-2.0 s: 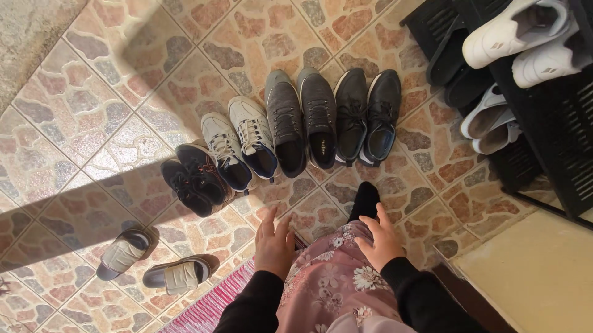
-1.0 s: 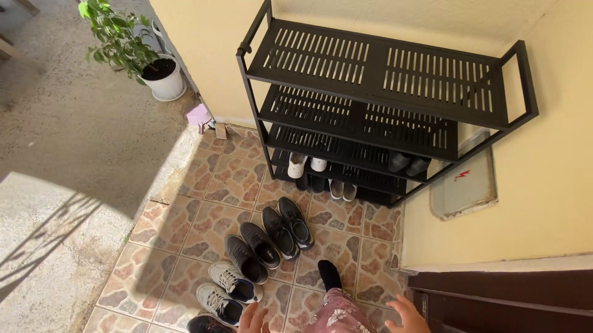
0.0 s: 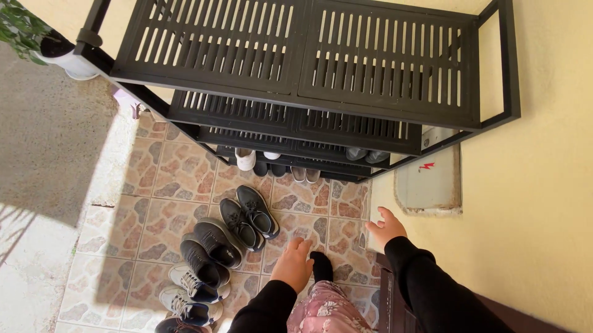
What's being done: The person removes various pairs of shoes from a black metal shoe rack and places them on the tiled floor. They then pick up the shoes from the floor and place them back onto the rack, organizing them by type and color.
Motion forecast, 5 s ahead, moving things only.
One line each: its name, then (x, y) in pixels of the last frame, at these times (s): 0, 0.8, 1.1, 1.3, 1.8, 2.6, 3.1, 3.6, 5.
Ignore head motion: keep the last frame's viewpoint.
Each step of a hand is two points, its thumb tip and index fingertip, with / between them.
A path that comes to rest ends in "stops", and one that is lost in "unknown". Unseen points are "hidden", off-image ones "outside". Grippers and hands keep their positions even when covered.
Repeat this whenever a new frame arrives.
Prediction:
black leather lace-up shoe: (356, 153) (349, 158) (346, 160) (345, 162) (307, 189) (241, 316) (236, 290) (230, 235) (235, 231)
black leather lace-up shoe: (377, 156) (368, 162) (365, 163) (363, 165) (328, 188) (266, 305) (256, 280) (243, 224) (243, 220)
left hand: (311, 263)/(308, 241) (352, 173)/(351, 157) (351, 169)/(349, 164) (344, 178)/(345, 175) (318, 234)/(313, 228) outside (255, 330)/(250, 325) (248, 265)/(245, 262) (253, 258)/(240, 249)
right hand: (367, 223)/(380, 208) (369, 175)/(380, 162) (367, 171)/(375, 162) (363, 183)/(368, 182) (336, 230)/(342, 227) outside/(296, 329) (279, 313)/(283, 306) (263, 252)/(268, 249) (260, 253)/(256, 239)

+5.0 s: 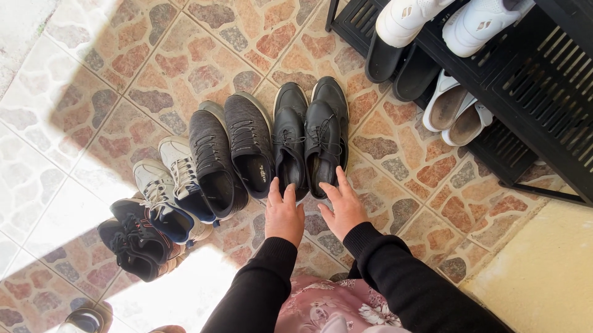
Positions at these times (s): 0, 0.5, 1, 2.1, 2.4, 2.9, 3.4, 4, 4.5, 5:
black leather lace-up shoe: (289, 153) (285, 168) stops
black leather lace-up shoe: (322, 148) (318, 161) stops
white sneaker: (408, 19) (408, 19) outside (397, 120) (390, 152) (369, 177) (362, 178) stops
white sneaker: (482, 26) (482, 26) (461, 14) (454, 142) (435, 172) (402, 192) (391, 194) stops
pair of white strap sandals: (457, 113) (457, 113) (457, 113) (457, 113) (457, 113) (457, 113) (457, 113) (457, 113) (457, 113) (470, 123)
left hand: (301, 206)/(290, 183) (322, 140)/(320, 113) (377, 29)/outside (382, 183)/(382, 180) (379, 209)/(378, 204) (359, 219)/(359, 213) (344, 226)/(349, 217) (346, 222)/(349, 210) (354, 226)/(357, 207) (348, 227)/(352, 210)
right hand: (320, 207)/(322, 184) (413, 108)/(458, 78) (450, 35)/(481, 4) (427, 198)/(437, 193) (420, 221)/(428, 215) (396, 231)/(402, 225) (384, 238)/(384, 231) (427, 183)/(439, 175) (438, 132)/(428, 132) (451, 128)/(442, 125)

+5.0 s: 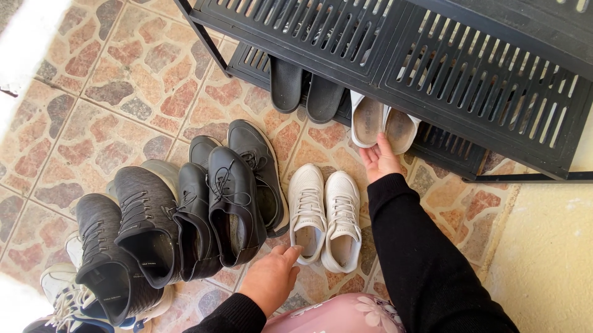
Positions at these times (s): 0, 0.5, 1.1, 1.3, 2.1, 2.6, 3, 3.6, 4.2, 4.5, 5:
pair of white strap sandals: (384, 124) (403, 173) (406, 238) (405, 235) (398, 235) (386, 240) stops
pair of black slides: (305, 92) (305, 92) (305, 92) (305, 92) (305, 92) (305, 92) (305, 92) (305, 92) (294, 83) (279, 80) (287, 78)
left hand: (295, 271)/(298, 248) (297, 271)/(303, 250) (301, 281)/(310, 260) (300, 282)/(306, 260) (291, 281)/(295, 258) (288, 279)/(291, 257) (272, 281)/(273, 255) (216, 304)/(210, 275) (207, 319)/(196, 295) (213, 320)/(203, 295) (213, 323)/(204, 297)
right hand: (381, 133)/(378, 133) (404, 213)/(399, 207) (406, 275)/(403, 269) (404, 272)/(399, 268) (410, 214)/(399, 204) (414, 192)/(412, 166) (361, 166)/(371, 145) (324, 118)/(338, 116) (329, 103)/(328, 102) (313, 101)/(314, 101) (295, 94)/(295, 96)

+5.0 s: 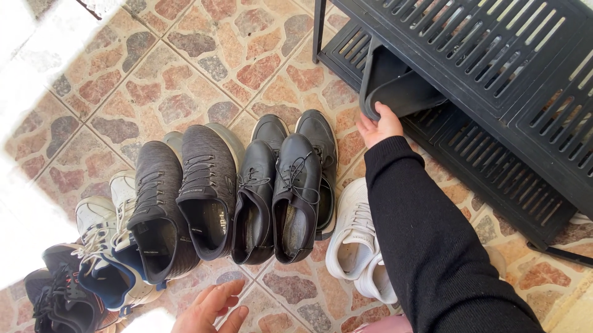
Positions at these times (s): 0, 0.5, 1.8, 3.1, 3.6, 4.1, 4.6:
pair of black slides: (394, 85) (406, 106) (464, 250) outside stops
left hand: (248, 308)/(242, 278) (262, 297)/(261, 268) (303, 299)/(307, 269) (286, 301)/(283, 268) (293, 274)/(289, 251) (251, 267)/(239, 242) (262, 271)/(255, 254)
right hand: (379, 102)/(373, 104) (413, 150)/(409, 148) (462, 275)/(444, 271) (377, 276)/(385, 234) (382, 219)/(395, 195) (317, 263)/(328, 219) (303, 266)/(306, 236)

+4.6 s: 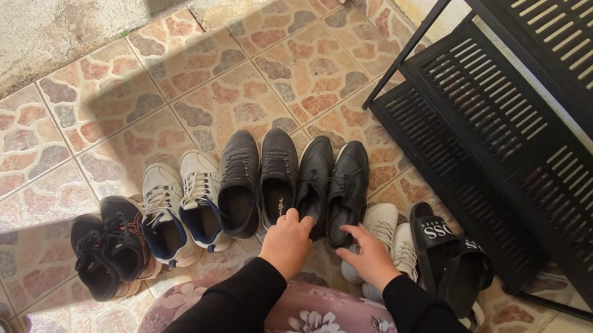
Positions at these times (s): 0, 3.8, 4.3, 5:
black leather lace-up shoe: (313, 188) hidden (336, 196) (344, 201)
black leather lace-up shoe: (347, 194) outside outside outside
right hand: (338, 250)/(342, 227) outside outside (406, 185)/(433, 162)

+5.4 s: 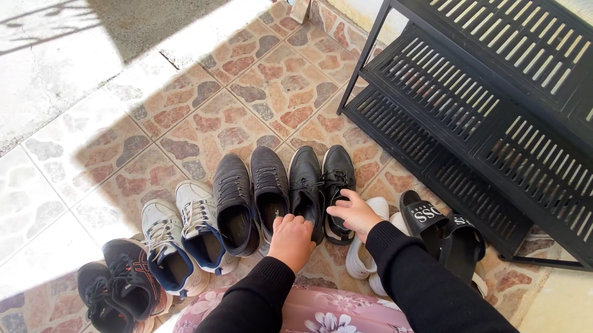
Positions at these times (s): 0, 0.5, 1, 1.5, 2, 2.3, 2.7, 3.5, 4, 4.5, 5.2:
black leather lace-up shoe: (308, 199) (307, 189) (395, 174) outside hidden outside outside outside hidden hidden hidden
left hand: (313, 245)/(307, 235) (315, 230)/(312, 227) (363, 244)/(376, 230) outside outside outside outside outside (379, 90)/(434, 44) (260, 194)/(259, 164) (282, 243)/(281, 240)
right hand: (330, 208)/(342, 192) (333, 235)/(330, 201) (391, 203)/(374, 183) outside outside outside outside unknown

